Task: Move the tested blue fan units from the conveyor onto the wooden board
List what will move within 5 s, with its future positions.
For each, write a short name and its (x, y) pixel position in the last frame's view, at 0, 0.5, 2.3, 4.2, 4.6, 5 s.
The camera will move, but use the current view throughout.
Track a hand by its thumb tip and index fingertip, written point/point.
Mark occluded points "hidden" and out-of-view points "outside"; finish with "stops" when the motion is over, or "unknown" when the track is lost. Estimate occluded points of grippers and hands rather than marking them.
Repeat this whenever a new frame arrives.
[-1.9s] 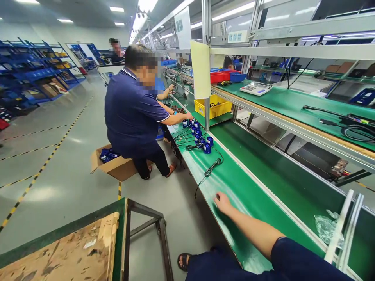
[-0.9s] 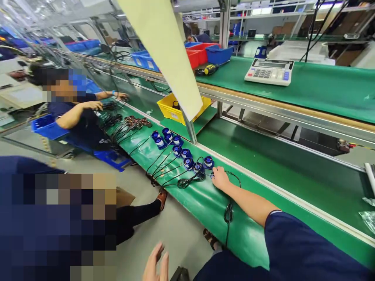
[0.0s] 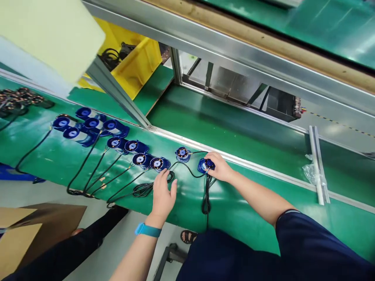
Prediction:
blue fan unit with cord: (205, 165) (190, 174) hidden hidden hidden hidden
left hand: (176, 181)/(172, 170) (207, 183)/(191, 155) unknown
right hand: (207, 168)/(203, 159) (193, 171)/(181, 159) unknown

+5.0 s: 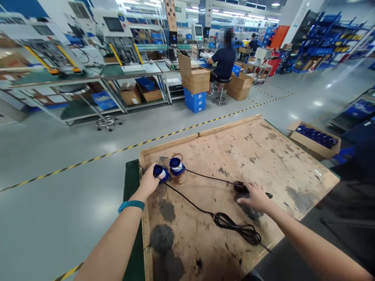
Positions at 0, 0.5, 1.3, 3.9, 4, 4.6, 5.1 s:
left hand: (161, 174)/(155, 163) (168, 176)/(157, 163) (176, 167)/(152, 159) unknown
right hand: (235, 196)/(237, 180) (234, 237)/(230, 219) (189, 129)/(189, 127) outside outside outside outside

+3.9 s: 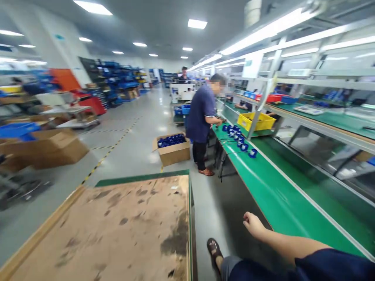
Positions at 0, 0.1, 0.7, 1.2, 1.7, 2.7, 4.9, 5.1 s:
pair of blue fan units with cords: (251, 151) (251, 151) (251, 151) (243, 149) (244, 154) (256, 158) (111, 132) (34, 228)
right hand: (245, 220)/(243, 219) (253, 205)/(252, 202) (248, 152)/(251, 148) (243, 150)/(244, 148) (244, 154)/(244, 155) (258, 159)/(257, 161) (126, 134)/(124, 129) (44, 222)/(51, 213)

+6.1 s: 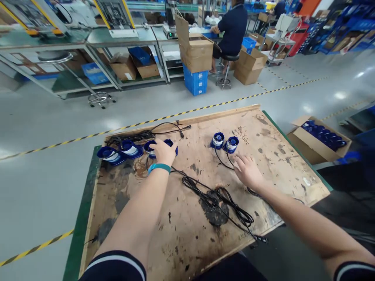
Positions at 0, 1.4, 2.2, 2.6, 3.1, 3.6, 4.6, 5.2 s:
pair of blue fan units with cords: (161, 148) (160, 150) (161, 148) (165, 148) (156, 147) (148, 148) (158, 144) (158, 143)
left hand: (177, 144)/(160, 140) (151, 170)/(154, 167) (169, 151)/(155, 137) (172, 151)/(161, 138) (133, 149)/(118, 137) (137, 156)/(132, 139) (151, 148)/(150, 137) (215, 144)/(226, 131)
right hand: (234, 165)/(232, 158) (203, 203)/(207, 196) (179, 104)/(184, 105) (149, 134)/(147, 131) (152, 158)/(149, 137) (155, 147)/(145, 138) (170, 155)/(167, 137) (269, 206)/(264, 192)

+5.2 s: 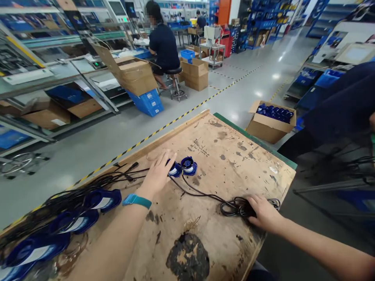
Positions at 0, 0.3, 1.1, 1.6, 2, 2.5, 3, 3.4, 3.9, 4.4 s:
pair of blue fan units with cords: (88, 212) (88, 212) (88, 212) (88, 212) (88, 212) (88, 212) (84, 215) (63, 228) (59, 226) (59, 226)
pair of blue fan units with cords: (182, 168) (186, 167) (170, 179) (143, 186) (140, 192) (136, 182) (117, 196) (115, 196) (117, 197) (122, 194)
left hand: (170, 176)/(176, 156) (180, 174)/(186, 160) (170, 180)/(167, 181) (143, 188)/(140, 187) (138, 195)/(137, 197) (139, 185)/(129, 178) (105, 207)/(98, 202) (103, 201)/(91, 194) (97, 191)/(101, 186) (110, 199)/(96, 182)
right hand: (251, 219)/(243, 204) (259, 225)/(256, 223) (176, 129)/(178, 127) (116, 149)/(113, 147) (112, 176)/(110, 174) (127, 166)/(123, 163) (118, 196)/(125, 190) (119, 200)/(115, 184) (132, 195)/(115, 183) (142, 182)/(136, 171)

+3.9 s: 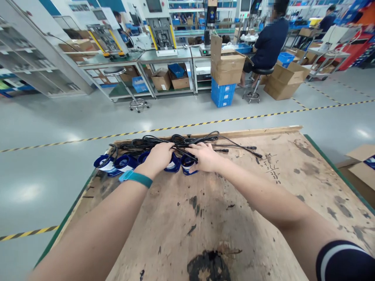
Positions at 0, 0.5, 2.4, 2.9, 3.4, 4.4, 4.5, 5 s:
left hand: (173, 149)/(175, 146) (177, 161)/(175, 141) unknown
right hand: (192, 170)/(186, 151) (202, 164)/(203, 150) unknown

